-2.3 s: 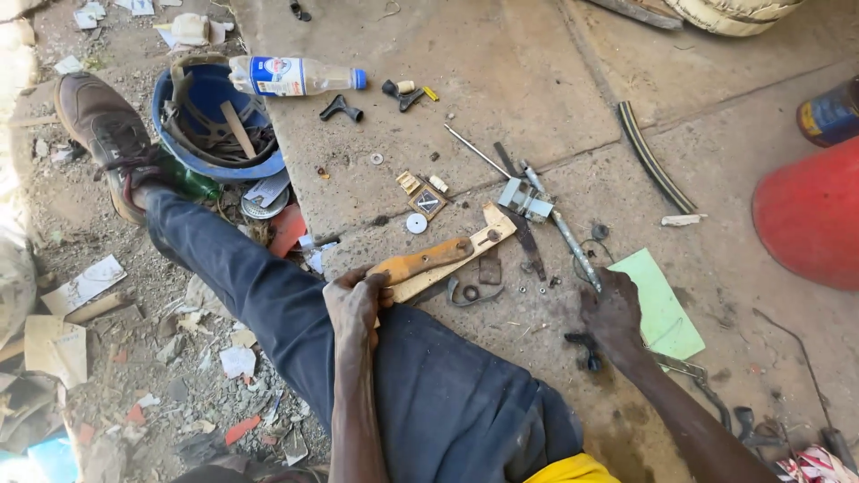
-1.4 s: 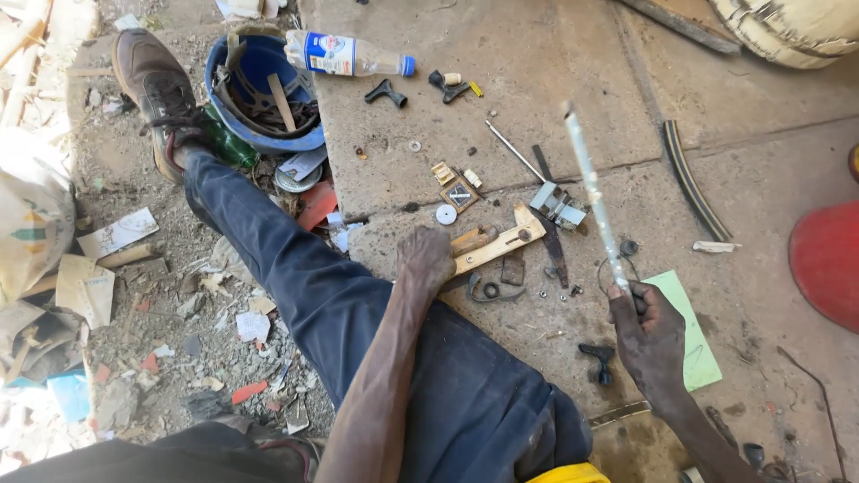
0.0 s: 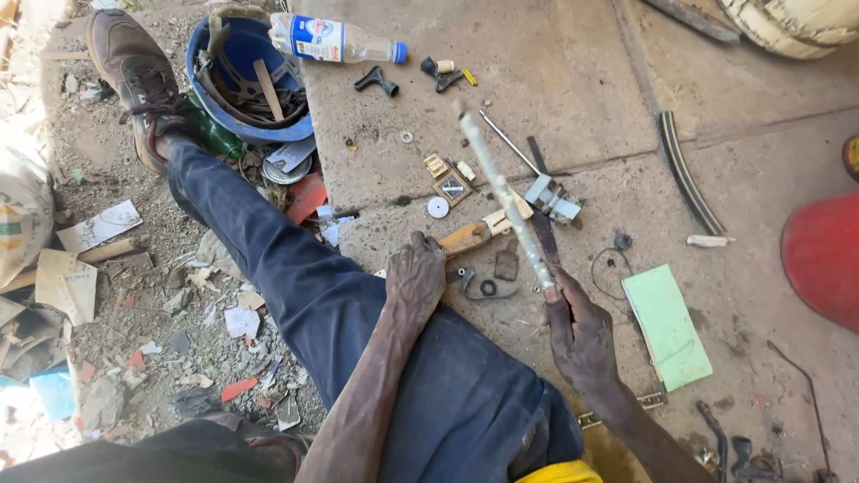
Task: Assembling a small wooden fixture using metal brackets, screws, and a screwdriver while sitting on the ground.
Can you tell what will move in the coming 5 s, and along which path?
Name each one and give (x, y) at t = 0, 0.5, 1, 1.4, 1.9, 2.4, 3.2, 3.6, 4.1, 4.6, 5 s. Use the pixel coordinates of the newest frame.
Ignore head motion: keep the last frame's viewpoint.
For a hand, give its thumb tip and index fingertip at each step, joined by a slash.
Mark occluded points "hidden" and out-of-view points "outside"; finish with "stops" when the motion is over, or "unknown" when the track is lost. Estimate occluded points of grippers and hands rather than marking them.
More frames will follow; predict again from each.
long grey metal rod: (518, 224) (497, 223) (469, 205) (474, 200) (464, 212) (482, 215) (482, 217) (486, 211) (495, 225) (505, 233) (498, 211)
left hand: (428, 262)/(422, 247) (439, 239)/(433, 241) (434, 243)/(429, 247) (441, 245)/(438, 249) (440, 247)/(434, 248) (436, 250)/(429, 247) (437, 252)/(429, 247) (435, 249)/(429, 247) (440, 252)/(434, 248) (439, 255)/(429, 245) (428, 217)/(434, 234)
right hand: (553, 290)/(545, 269) (521, 276)/(514, 252) (487, 243)/(492, 261) (486, 242)/(491, 264) (476, 242)/(475, 258) (486, 242)/(490, 245) (485, 235)/(488, 257) (490, 242)/(496, 259) (501, 234)/(503, 259) (517, 251)/(514, 280) (487, 251)/(494, 274)

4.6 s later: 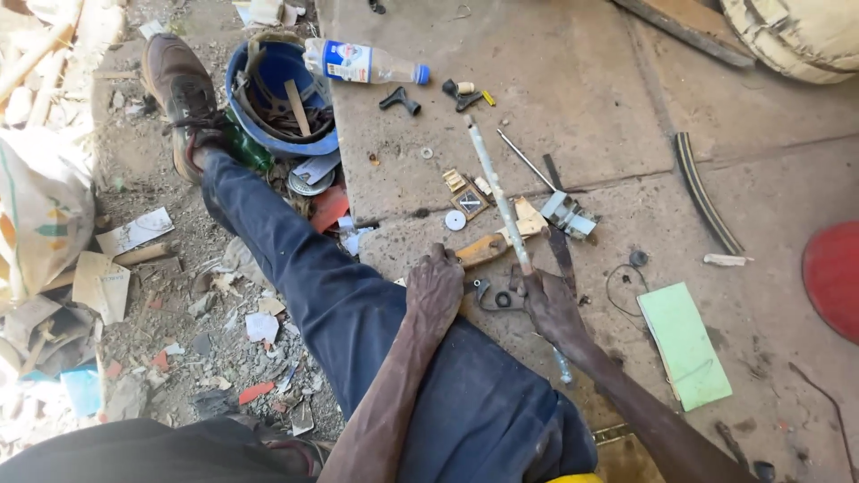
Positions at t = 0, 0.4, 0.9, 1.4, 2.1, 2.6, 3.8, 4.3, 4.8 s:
long grey metal rod: (519, 251) (515, 228) (491, 233) (530, 212) (552, 258) (555, 253) (525, 196) (515, 197) (505, 193)
long wooden fixture: (481, 251) (477, 253) (474, 255) (472, 256) (478, 256) (470, 257) (462, 267) stops
short cream-colored dowel: hidden (438, 288) (465, 299) (469, 268) hidden hidden hidden hidden hidden
left hand: (454, 270)/(445, 259) (447, 231)/(451, 248) (471, 251)/(481, 260) (473, 260)/(463, 240) (465, 278)/(464, 255) (470, 271)/(470, 249) (510, 241)/(501, 242) stops
right hand: (531, 268)/(526, 297) (502, 267)/(508, 289) (477, 269)/(482, 264) (523, 249)/(541, 239) (542, 291)/(550, 286) (548, 279)/(551, 282) (537, 214)/(532, 210) (534, 231)/(525, 213) (523, 226)/(522, 196)

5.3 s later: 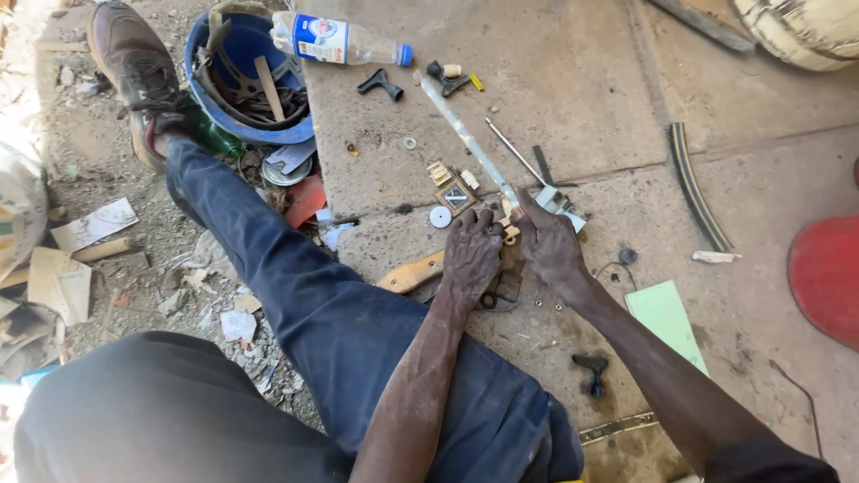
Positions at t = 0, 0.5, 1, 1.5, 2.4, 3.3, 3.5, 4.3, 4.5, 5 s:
long grey metal rod: (502, 185) (506, 184) (586, 241) (588, 278) stops
long wooden fixture: (452, 260) (456, 261) (463, 263) (460, 272) (464, 283) stops
white round disc: (440, 216) (440, 216) (440, 216) (440, 216) hidden (478, 252) (508, 284) (539, 307) (546, 312) (539, 296)
short cream-colored dowel: hidden hidden hidden hidden hidden (458, 267) (476, 285) (516, 306) (524, 310) (551, 324)
left hand: (504, 240)/(498, 234) (507, 238)/(498, 236) (505, 252)/(500, 248) (491, 280)/(500, 266) (441, 244)/(431, 233) (466, 246)/(475, 224) (501, 283)/(505, 254) (555, 320)/(562, 299) (542, 304)/(549, 285) (543, 292)/(539, 267)
right hand: (522, 213)/(520, 182) (523, 217)/(521, 185) (575, 261)/(563, 281) (583, 309)/(597, 303) (580, 308)/(579, 302) (527, 304)/(516, 298) (512, 293)/(505, 286) (588, 345)/(582, 341) (600, 409)/(598, 401) (637, 430)/(660, 437)

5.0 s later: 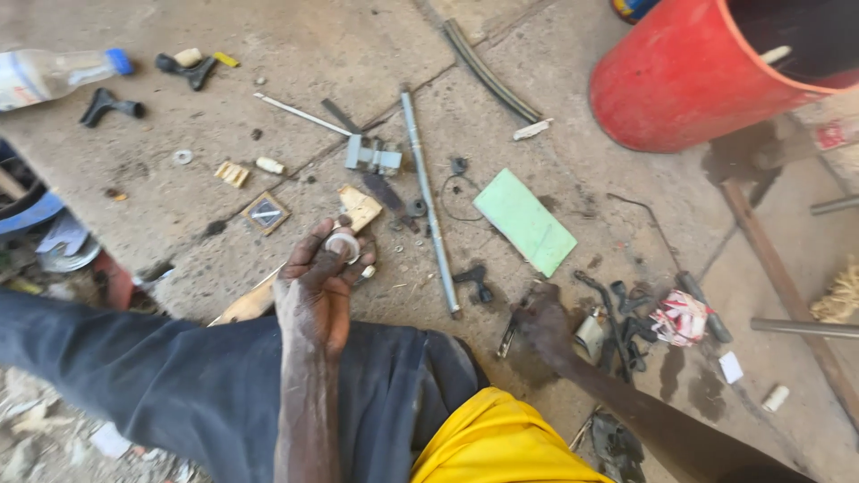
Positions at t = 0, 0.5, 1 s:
right hand: (519, 308)/(538, 304) (655, 310)/(653, 296) (636, 305)/(636, 300)

